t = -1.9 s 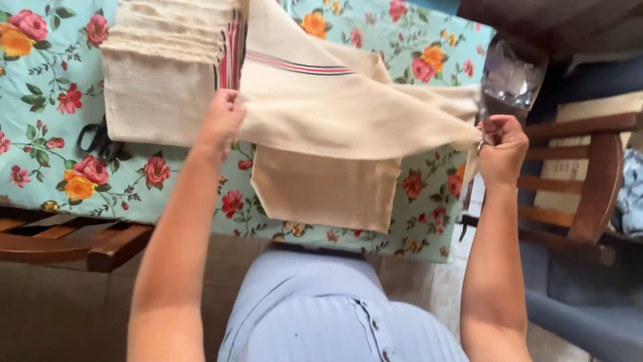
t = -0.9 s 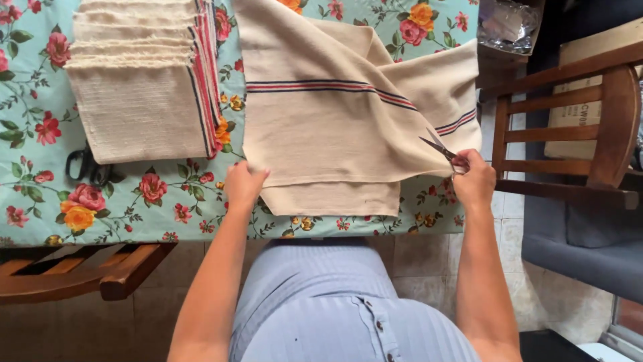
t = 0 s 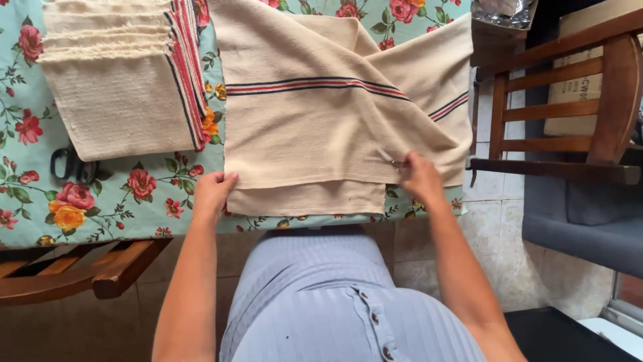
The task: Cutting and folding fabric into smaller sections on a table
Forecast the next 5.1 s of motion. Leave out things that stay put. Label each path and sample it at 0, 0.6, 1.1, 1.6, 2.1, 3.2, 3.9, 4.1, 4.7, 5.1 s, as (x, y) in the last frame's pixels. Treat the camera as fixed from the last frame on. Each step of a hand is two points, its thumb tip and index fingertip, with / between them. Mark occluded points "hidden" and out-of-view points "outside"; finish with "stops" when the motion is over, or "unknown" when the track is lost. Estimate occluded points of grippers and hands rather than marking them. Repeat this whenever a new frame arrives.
cream cloth with red and navy stripe: (337, 106) (335, 108) (335, 106) (340, 107) (350, 111) (340, 76) (345, 86) (348, 89) stops
small silver scissors: (394, 162) (410, 184) (396, 109) (411, 84) (392, 66) (405, 117) (408, 162) (405, 165) (405, 164) (415, 165)
left hand: (240, 175)/(235, 179) (233, 178)/(229, 180) (252, 106)/(231, 101) (244, 72)/(250, 68) (267, 70)/(259, 60) (243, 117)/(218, 94) (242, 178)/(235, 176) (248, 168)/(236, 163) (233, 47)/(230, 55) (259, 144)/(232, 129)
right hand: (397, 181)/(403, 167) (408, 195)/(415, 186) (390, 125)/(405, 116) (405, 86)/(413, 82) (393, 84)/(401, 65) (400, 132)/(412, 131) (386, 176)/(404, 177) (387, 178)/(405, 178) (390, 178)/(406, 176) (399, 177)/(414, 177)

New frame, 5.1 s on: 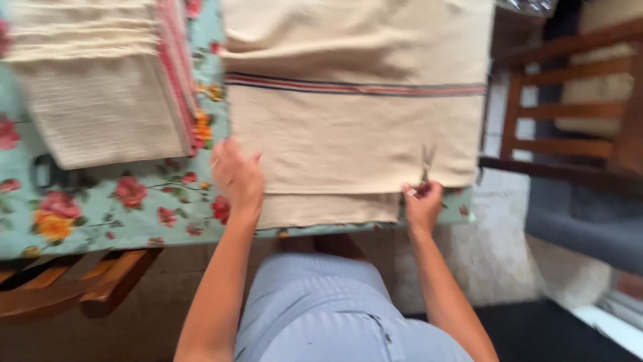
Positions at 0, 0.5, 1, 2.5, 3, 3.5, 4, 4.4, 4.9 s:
cream cloth with red and navy stripe: (357, 90) (353, 99) (356, 102) (369, 109) (368, 103) (365, 101) (359, 92) (361, 94) (353, 98)
small silver scissors: (425, 173) (421, 180) (437, 197) (407, 208) (407, 206) (405, 206) (405, 205) (405, 206) (404, 215)
left hand: (257, 152)/(228, 137) (235, 180)/(232, 183) (383, 197)/(385, 198) (408, 198)/(407, 198) (404, 200)/(402, 200) (376, 191)/(381, 182) (243, 197)/(233, 197) (247, 199)/(241, 201) (245, 195)/(229, 197)
right hand: (407, 185)/(423, 185) (404, 192)/(419, 192) (422, 207)/(420, 186) (399, 219)/(397, 231) (402, 217)/(397, 229) (401, 217)/(394, 227) (400, 214)/(393, 224) (400, 215)/(394, 224) (402, 229)/(403, 239)

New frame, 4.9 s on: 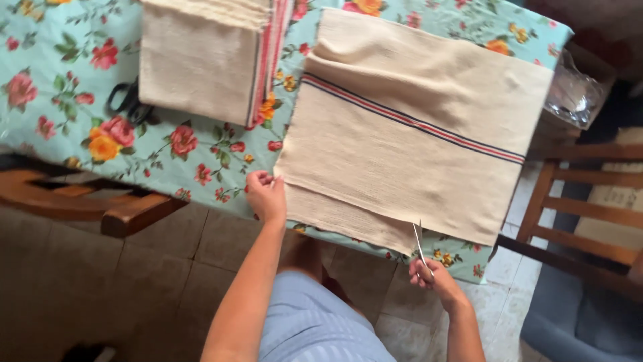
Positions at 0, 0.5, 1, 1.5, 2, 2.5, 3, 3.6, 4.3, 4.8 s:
small silver scissors: (420, 249) (415, 237) (411, 227) (408, 221) (410, 221) (429, 223) (443, 216) (447, 223) (452, 249) (434, 251)
left hand: (279, 178)/(265, 174) (277, 178)/(265, 174) (272, 171)/(275, 177) (278, 176)/(278, 181) (276, 180)/(281, 183) (278, 171)/(268, 159) (291, 148)/(297, 157) (305, 154)/(297, 145) (419, 228)/(423, 224) (427, 218)/(423, 219)
right hand: (414, 261)/(412, 273) (414, 254)/(412, 264) (406, 240)/(404, 250) (397, 237)/(395, 240) (400, 236)/(398, 239) (406, 227)/(424, 220) (433, 233)/(452, 220) (445, 232)/(456, 226) (429, 253)/(433, 254) (432, 267)/(418, 278)

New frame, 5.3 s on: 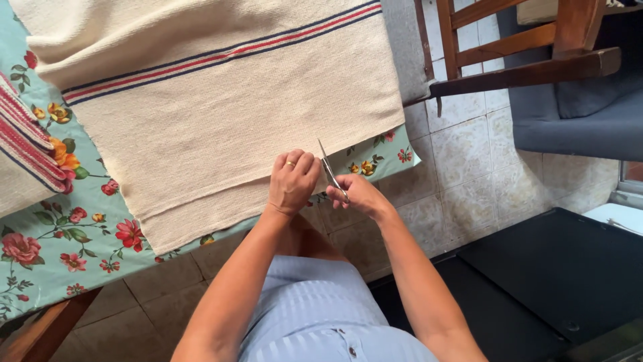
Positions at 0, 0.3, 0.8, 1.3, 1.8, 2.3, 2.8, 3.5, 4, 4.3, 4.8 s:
cream cloth with red and navy stripe: (229, 70) (229, 71) (229, 72) (226, 73) (226, 74) (224, 74) (222, 73) (220, 71) (219, 67) stops
small silver scissors: (331, 172) (328, 168) (328, 168) (327, 166) (326, 166) (326, 162) (324, 157) (323, 151) (320, 147) (319, 147) (318, 142)
left hand: (316, 159)/(315, 163) (315, 159)/(316, 163) (316, 158)/(316, 162) (317, 161)/(317, 163) (317, 160)/(316, 161) (324, 172)/(315, 162) (319, 167)/(313, 165) (316, 163)/(312, 165) (312, 163)/(310, 166) stops
right hand: (323, 189)/(331, 199) (320, 185)/(330, 196) (320, 185)/(332, 196) (317, 182)/(329, 194) (319, 185)/(330, 194) (317, 180)/(330, 191) (314, 172)/(327, 186) (314, 164)/(326, 180) (310, 159)/(323, 176) (309, 159)/(321, 177) (308, 154)/(320, 170)

